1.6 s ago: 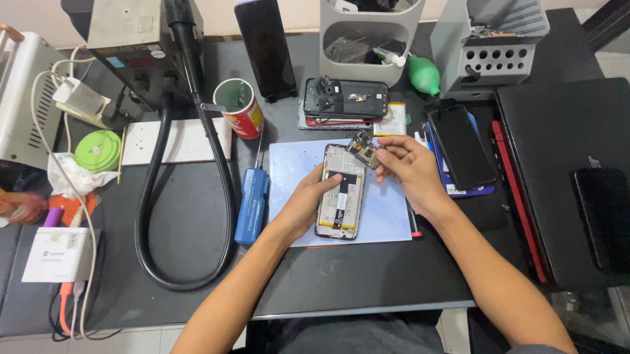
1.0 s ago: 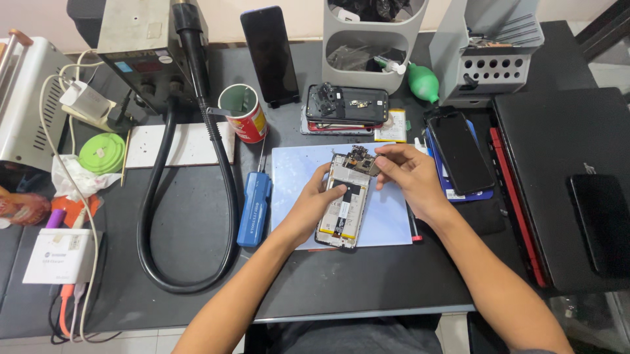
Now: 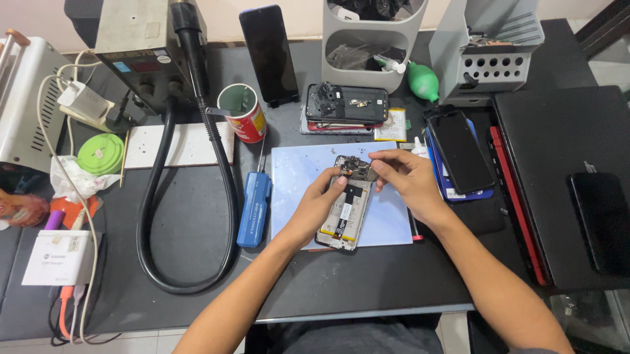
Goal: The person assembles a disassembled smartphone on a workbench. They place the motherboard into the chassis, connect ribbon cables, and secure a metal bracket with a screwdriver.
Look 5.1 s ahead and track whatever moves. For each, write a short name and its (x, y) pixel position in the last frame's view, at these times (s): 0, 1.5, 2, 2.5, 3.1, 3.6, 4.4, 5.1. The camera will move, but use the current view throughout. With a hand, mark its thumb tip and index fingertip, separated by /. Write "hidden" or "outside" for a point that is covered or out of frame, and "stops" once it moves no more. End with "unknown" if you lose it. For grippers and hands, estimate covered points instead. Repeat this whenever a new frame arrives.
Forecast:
open smartphone chassis: (345, 203) (313, 182) (316, 185) (329, 186) (340, 181) stops
phone motherboard: (356, 169) (398, 143) (392, 154) (388, 157) stops
phone battery with black top and yellow edge: (343, 211) (315, 190) (317, 192) (329, 193) (340, 189) (338, 189) (335, 191) (334, 192)
left hand: (343, 180)/(351, 174) (301, 168)/(290, 143) (304, 169)/(292, 144) (317, 178)/(305, 145) (319, 171)/(330, 150) (319, 167)/(328, 146) (316, 166)/(335, 153) (318, 165)/(346, 172)
right hand: (376, 167)/(370, 158) (397, 154)/(407, 151) (390, 170)/(399, 158) (390, 178)/(400, 163) (353, 195)/(352, 172) (358, 218)/(348, 175) (353, 218)/(349, 192) (353, 208)/(362, 206)

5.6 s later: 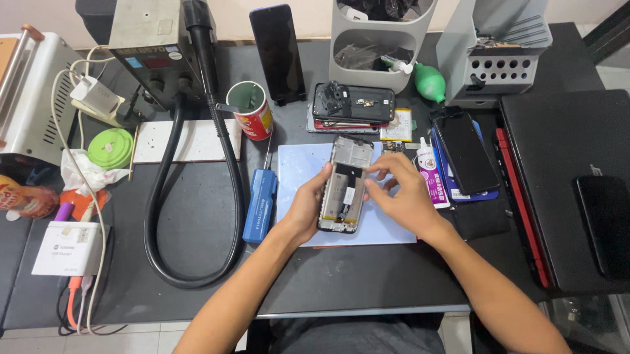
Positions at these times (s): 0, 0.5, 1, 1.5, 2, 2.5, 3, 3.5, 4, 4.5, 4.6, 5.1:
open smartphone chassis: (345, 185) (347, 190) (349, 191) (350, 192) (350, 194) (347, 193) (343, 186) (320, 170) (342, 188) (353, 192) (359, 189) (396, 162)
phone battery with black top and yellow edge: (343, 194) (344, 199) (345, 200) (347, 201) (347, 202) (348, 204) (374, 189) (410, 151) (373, 194) (340, 206) (332, 208) (306, 169)
left hand: (326, 163)/(358, 171) (333, 169)/(360, 177) (337, 171)/(361, 176) (338, 170)/(363, 175) (337, 172)/(362, 173) (335, 170)/(358, 170) (327, 164)/(355, 170) (302, 149)/(333, 145) (330, 166)/(338, 173) (341, 175)/(356, 175) (342, 172)/(362, 173) (298, 158)/(300, 137)
right hand: (368, 185)/(368, 172) (363, 192)/(371, 180) (364, 190)/(367, 177) (367, 186)/(369, 181) (368, 185)/(366, 181) (364, 195)/(371, 186) (386, 175)/(383, 165) (429, 140)/(430, 127) (373, 183)/(367, 183) (366, 185)/(356, 192) (371, 177)/(358, 182) (413, 147)/(397, 142)

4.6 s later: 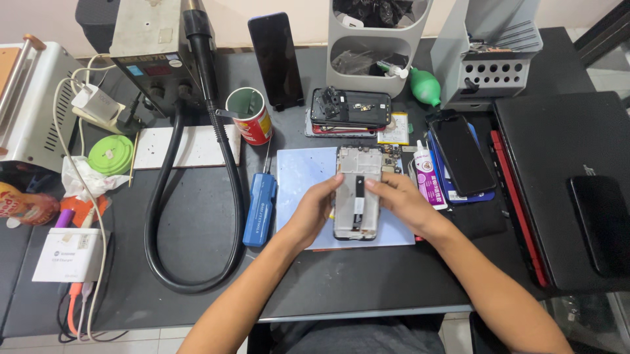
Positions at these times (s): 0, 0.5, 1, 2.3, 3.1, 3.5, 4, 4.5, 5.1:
open smartphone chassis: (358, 193) (394, 165) (390, 161) (359, 181) (344, 178) (350, 175) (350, 174) (350, 172) (355, 166)
phone battery with black top and yellow edge: (332, 211) (305, 173) (295, 162) (299, 166) (292, 169) (292, 169) (292, 169) (292, 169) (297, 170)
left hand: (341, 176)/(361, 177) (297, 163)/(299, 141) (288, 164)/(287, 139) (315, 174)/(296, 150) (334, 175)/(332, 161) (331, 174)/(331, 154) (330, 171)/(332, 151) (312, 158)/(328, 153) (301, 166)/(279, 142)
right hand: (370, 180)/(357, 185) (410, 150)/(394, 146) (406, 154)/(392, 145) (370, 181)/(359, 176) (360, 187)/(359, 173) (361, 190)/(362, 172) (365, 187)/(367, 170) (370, 176)/(366, 166) (376, 172)/(370, 163)

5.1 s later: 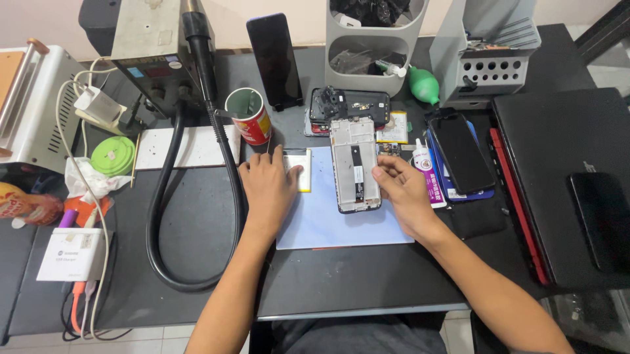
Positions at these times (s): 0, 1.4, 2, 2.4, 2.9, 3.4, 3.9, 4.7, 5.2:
open smartphone chassis: (355, 165) (355, 166) (358, 165) (357, 165) (355, 165) (351, 164) (346, 166) stops
phone battery with black top and yellow edge: (297, 170) (293, 152) (297, 163) (292, 159) (316, 163) (338, 171) (340, 175) stops
left hand: (301, 166)/(279, 142) (288, 168)/(287, 147) (289, 160)/(292, 150) (297, 153)/(309, 145) (315, 160)/(320, 149) (336, 172)/(342, 163) (343, 177)/(331, 145) (337, 175)/(335, 152) (331, 174)/(329, 155)
right hand: (376, 171)/(370, 163) (373, 169)/(370, 161) (377, 169)/(374, 161) (377, 169)/(372, 162) (374, 171)/(370, 165) (369, 176)/(369, 165) (366, 181)/(363, 163) (363, 186)/(362, 162) (379, 170)/(378, 153)

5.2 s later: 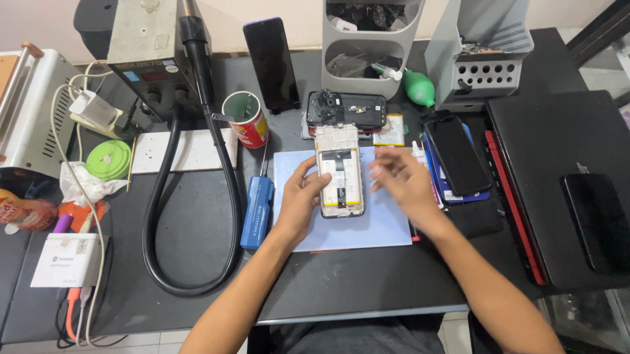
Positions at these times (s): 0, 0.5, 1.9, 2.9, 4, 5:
open smartphone chassis: (340, 171) (340, 177) (347, 199) stops
phone motherboard: (386, 156) (386, 161) (359, 166) (353, 172) stops
phone battery with black top and yellow edge: (341, 179) (339, 185) (346, 207) (342, 213) stops
left hand: (328, 177)/(326, 158) (328, 181)/(329, 163) (339, 187)/(344, 176) (333, 177)/(340, 182) stops
right hand: (376, 173)/(375, 155) (382, 176)/(397, 145) (376, 172)/(372, 160) (364, 195)/(362, 164) (365, 190)/(362, 169) (372, 176)/(364, 163)

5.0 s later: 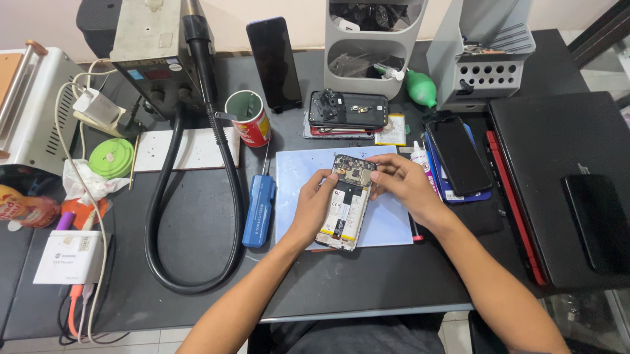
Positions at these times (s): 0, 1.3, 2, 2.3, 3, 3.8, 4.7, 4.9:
right hand: (374, 176)/(366, 163) (376, 174)/(371, 160) (372, 172)/(369, 161) (373, 175)/(369, 161) (370, 177)/(362, 179) stops

